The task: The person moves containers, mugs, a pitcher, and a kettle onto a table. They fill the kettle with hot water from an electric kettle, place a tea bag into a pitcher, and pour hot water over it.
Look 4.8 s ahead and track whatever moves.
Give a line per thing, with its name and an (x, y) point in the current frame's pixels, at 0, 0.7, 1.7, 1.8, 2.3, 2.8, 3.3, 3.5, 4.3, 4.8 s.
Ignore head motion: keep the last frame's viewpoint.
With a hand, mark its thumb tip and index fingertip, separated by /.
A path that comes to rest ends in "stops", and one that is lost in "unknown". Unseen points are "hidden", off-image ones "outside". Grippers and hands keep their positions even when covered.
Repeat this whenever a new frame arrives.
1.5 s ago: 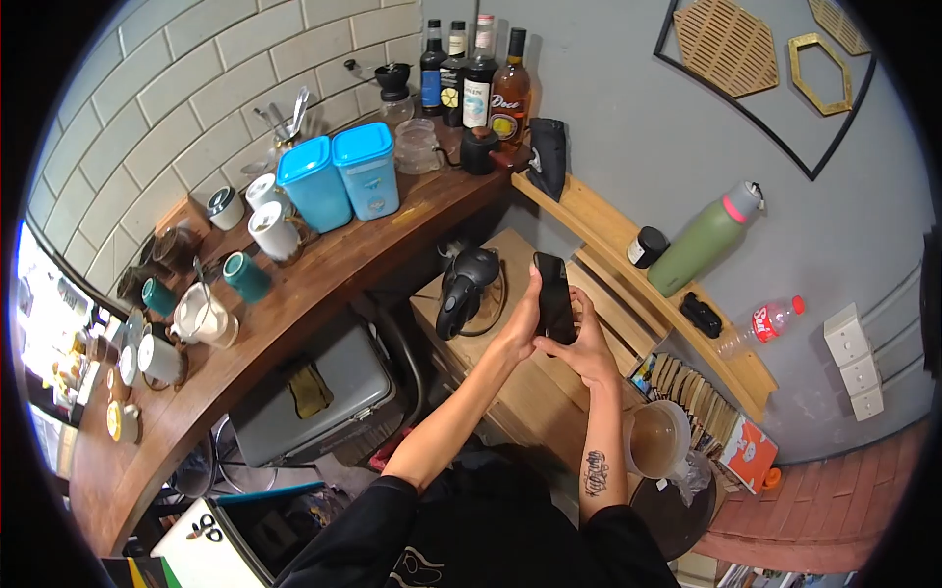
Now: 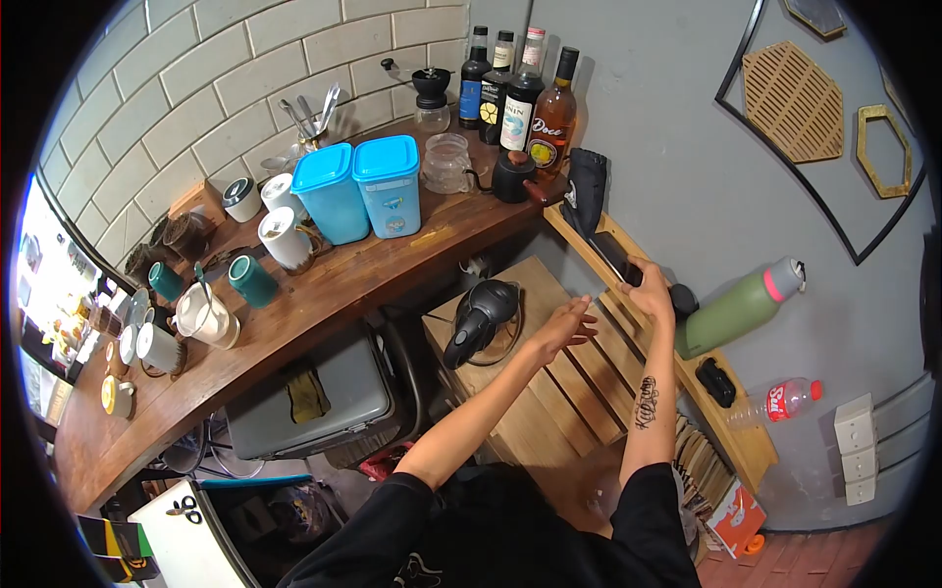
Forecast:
blue lidded plastic container: (331, 194) (331, 194) (331, 194) (331, 194) (331, 194) (331, 194) (339, 192) (345, 185) (230, 582) outside
blue lidded plastic container: (389, 187) (389, 187) (389, 187) (389, 187) (389, 187) (389, 187) (393, 183) (405, 185) (275, 539) (182, 568)
left hand: (586, 294)/(588, 301) (591, 308)/(594, 313) (653, 379)/(661, 379) (642, 373)/(653, 373) (611, 356)/(623, 357) (434, 315)/(444, 301) (345, 198)/(316, 149) (361, 191)/(323, 156) outside outside
right hand: (620, 285)/(632, 257) (622, 278)/(620, 259) (713, 398)/(716, 383) (712, 391)/(715, 379) (709, 379)/(718, 374) (469, 265)/(473, 241) (372, 212)/(405, 155) (383, 210)/(408, 159) (290, 570)/(238, 522) outside/(158, 561)

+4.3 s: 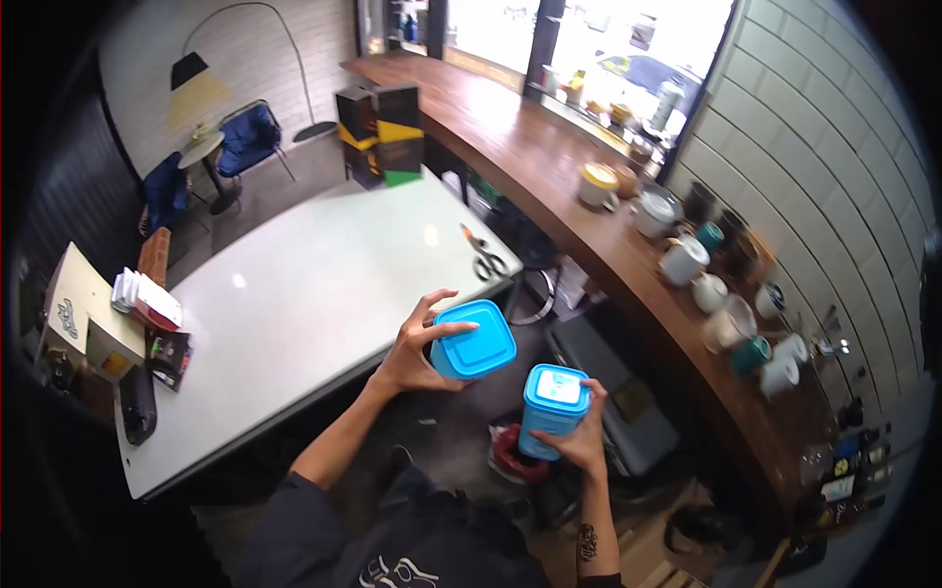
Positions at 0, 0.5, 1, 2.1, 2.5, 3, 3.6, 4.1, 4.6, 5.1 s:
blue lidded plastic container: (471, 343) (364, 231) (362, 203) (361, 185) stops
blue lidded plastic container: (552, 412) (419, 245) (408, 201) (399, 177) stops
white mug with gold handle: (683, 262) (683, 262) (683, 262) (683, 262) (683, 262) (683, 262) (686, 261) (681, 250) (482, 224) (344, 247)
clear plastic pitcher with powder and spoon: (729, 325) (729, 325) (729, 325) (729, 325) (729, 325) (729, 325) (731, 325) (730, 325) (665, 274) (428, 226)
left hand: (467, 379)/(475, 329) (358, 243)/(354, 205) (359, 213)/(355, 178) (356, 196)/(339, 155) (381, 226)/(372, 204) (532, 328)/(547, 318) (699, 287)/(701, 241) (698, 266)/(688, 223) (458, 202)/(471, 210) (323, 246)/(346, 245)
right hand: (532, 435)/(582, 381) (400, 258)/(435, 219) (386, 215)/(415, 181) (396, 201)/(415, 158) (490, 277)/(512, 260) (623, 342)/(627, 345) (718, 341)/(751, 340) (715, 323)/(746, 324) (641, 283)/(678, 261) (407, 237)/(425, 217)

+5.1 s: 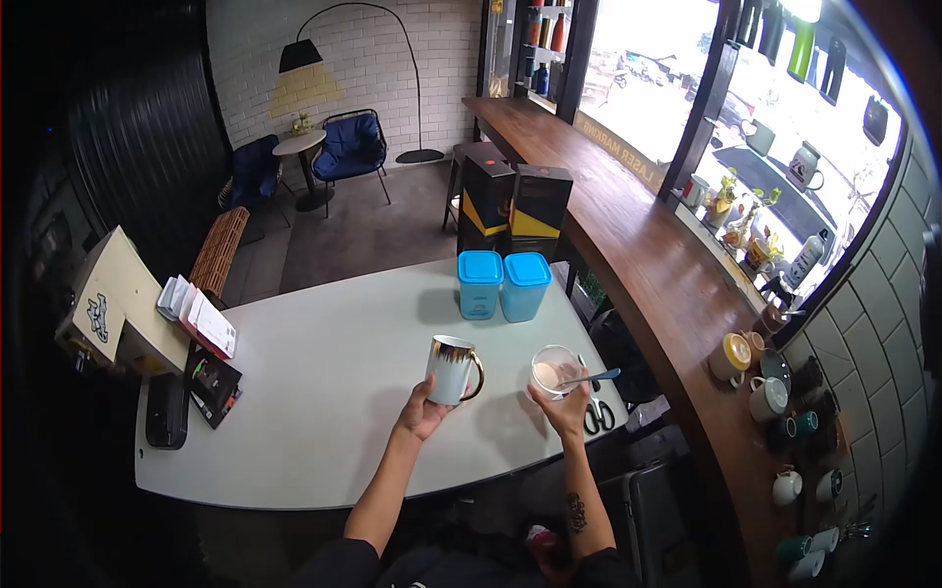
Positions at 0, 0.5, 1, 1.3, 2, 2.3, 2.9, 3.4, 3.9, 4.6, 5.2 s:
white mug with gold handle: (450, 370) (428, 337) (423, 319) (397, 325) (261, 379) stops
clear plastic pitcher with powder and spoon: (555, 375) (521, 343) (516, 327) (512, 322) stops
small round white cup: (787, 487) (787, 487) (787, 487) (787, 487) (787, 487) (787, 487) (787, 487) (786, 493) (742, 474) (269, 474) (222, 431)
teal cup with white inside: (792, 548) (792, 548) (792, 548) (792, 548) (792, 548) (792, 548) (792, 548) (797, 545) (784, 534) (387, 455) (304, 391)
left hand: (430, 375)/(454, 368) (444, 356)/(431, 324) (437, 334)/(421, 302) (410, 342)/(397, 311) (285, 385)/(259, 370) (322, 397)/(298, 403) (768, 501)/(780, 480) (776, 507)/(801, 484) (746, 454)/(749, 453) (276, 482)/(268, 455) (237, 433)/(213, 421)
right hand: (530, 387)/(556, 367) (497, 349)/(531, 332) (493, 335)/(526, 317) (489, 329)/(521, 312) (509, 364)/(516, 359) (609, 412)/(610, 411) (771, 567)/(773, 567) (791, 542)/(815, 543) (788, 534)/(798, 537) (379, 454)/(374, 443) (287, 405)/(302, 377)

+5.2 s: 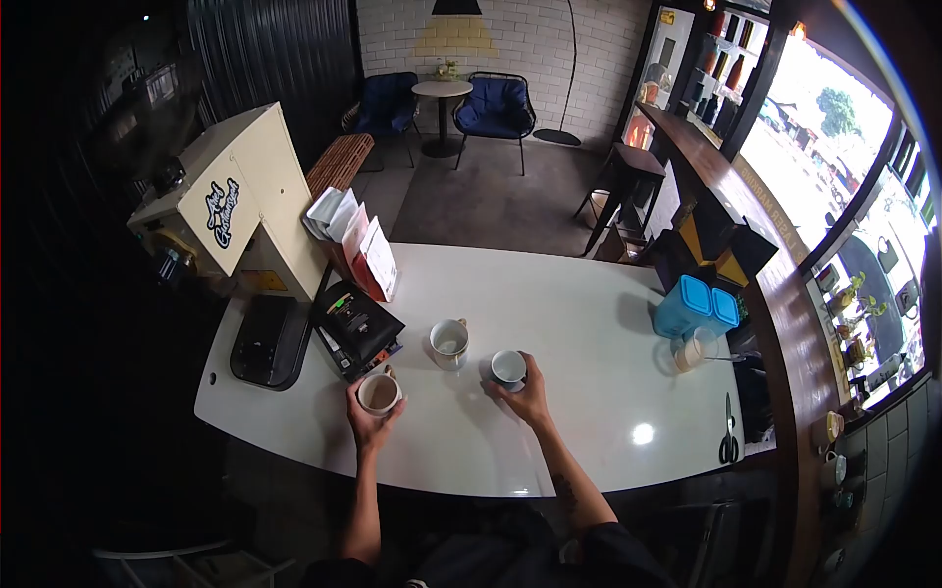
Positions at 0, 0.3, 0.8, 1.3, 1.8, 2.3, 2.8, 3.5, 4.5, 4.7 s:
small round white cup: (378, 394) (377, 382) (387, 379) (410, 373) stops
teal cup with white inside: (508, 370) (495, 356) (483, 350) stops
black coffee bag: (355, 328) (355, 328) (355, 328) (355, 328) (357, 325) (354, 320) (320, 286) stops
left hand: (404, 401)/(366, 379) (403, 389)/(364, 368) (413, 383)/(374, 362) (383, 373)/(356, 354) (369, 375)/(349, 335) (359, 366)/(359, 337) (295, 300)/(295, 297) (304, 294)/(288, 292) (681, 544)/(684, 535) (725, 585)/(726, 580)
right hand: (489, 383)/(511, 354) (476, 371)/(498, 340) (461, 363)/(486, 333) (475, 367)/(508, 330) (516, 393)/(534, 373) (530, 399)/(542, 383) (492, 380)/(499, 373) (473, 377)/(480, 371) (690, 559)/(688, 559) outside

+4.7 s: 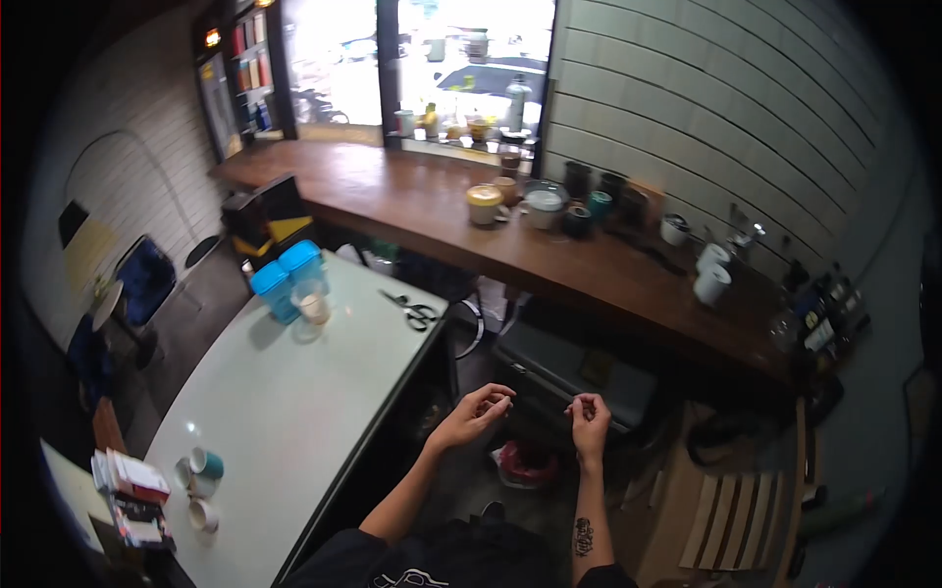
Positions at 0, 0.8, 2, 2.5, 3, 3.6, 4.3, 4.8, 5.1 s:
wide off-white mug: (543, 207) (543, 207) (413, 365) (248, 528) (185, 558) (176, 528) (177, 523) stops
black cup with wooden handle: (577, 219) (577, 219) (510, 299) (285, 465) (204, 476) (153, 451) (171, 484) stops
left hand: (507, 402)/(513, 394) (544, 227)/(540, 190) (394, 357)/(404, 347) (257, 529)/(231, 519) (191, 552)/(177, 552) (186, 524)/(166, 524) (190, 520)/(167, 517) stops
right hand: (574, 400)/(573, 401) (592, 244)/(606, 226) (524, 267)/(498, 283) (289, 477)/(267, 438) (200, 481)/(199, 451) (156, 455)/(143, 435) (182, 485)/(160, 470) (182, 481)/(169, 471) (175, 477)/(170, 473)

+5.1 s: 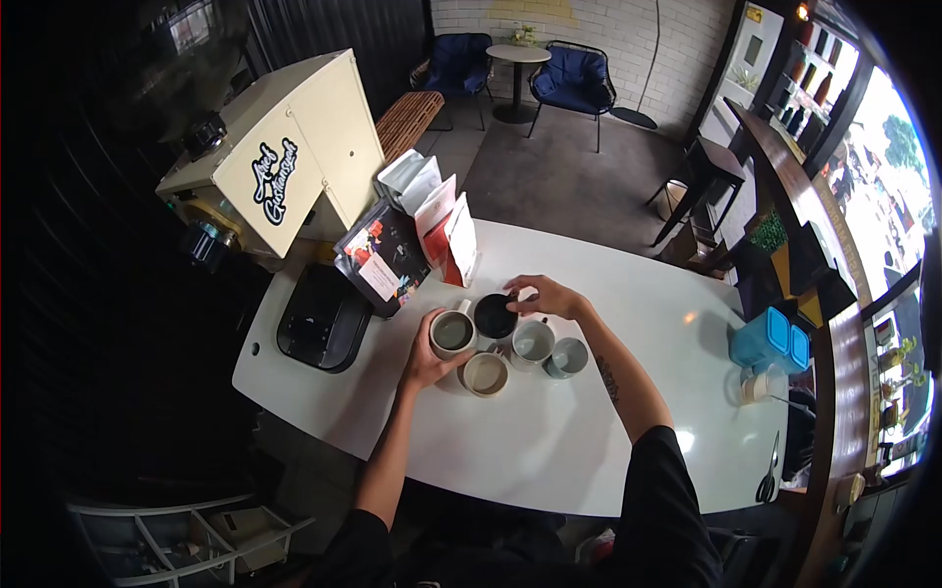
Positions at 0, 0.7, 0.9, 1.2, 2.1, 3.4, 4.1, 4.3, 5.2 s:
white mug with yellow inside and base: (849, 493) (849, 493) (849, 493) (851, 496) (773, 515) (429, 419) (430, 392) (432, 390) (580, 468)
light brown cup: (858, 492) (858, 492) (858, 492) (858, 492) (855, 484) (565, 441) (541, 409) (540, 406) (636, 445)
left hand: (472, 355)/(445, 310) (778, 512)/(786, 502) (803, 552)/(815, 538) (843, 514)/(868, 501) (780, 512)/(787, 500) (446, 427)/(414, 396) (450, 404)/(414, 369) (450, 404)/(413, 368) (683, 430)/(684, 403)
right hand: (509, 313)/(503, 294) outside/(768, 585) outside unknown

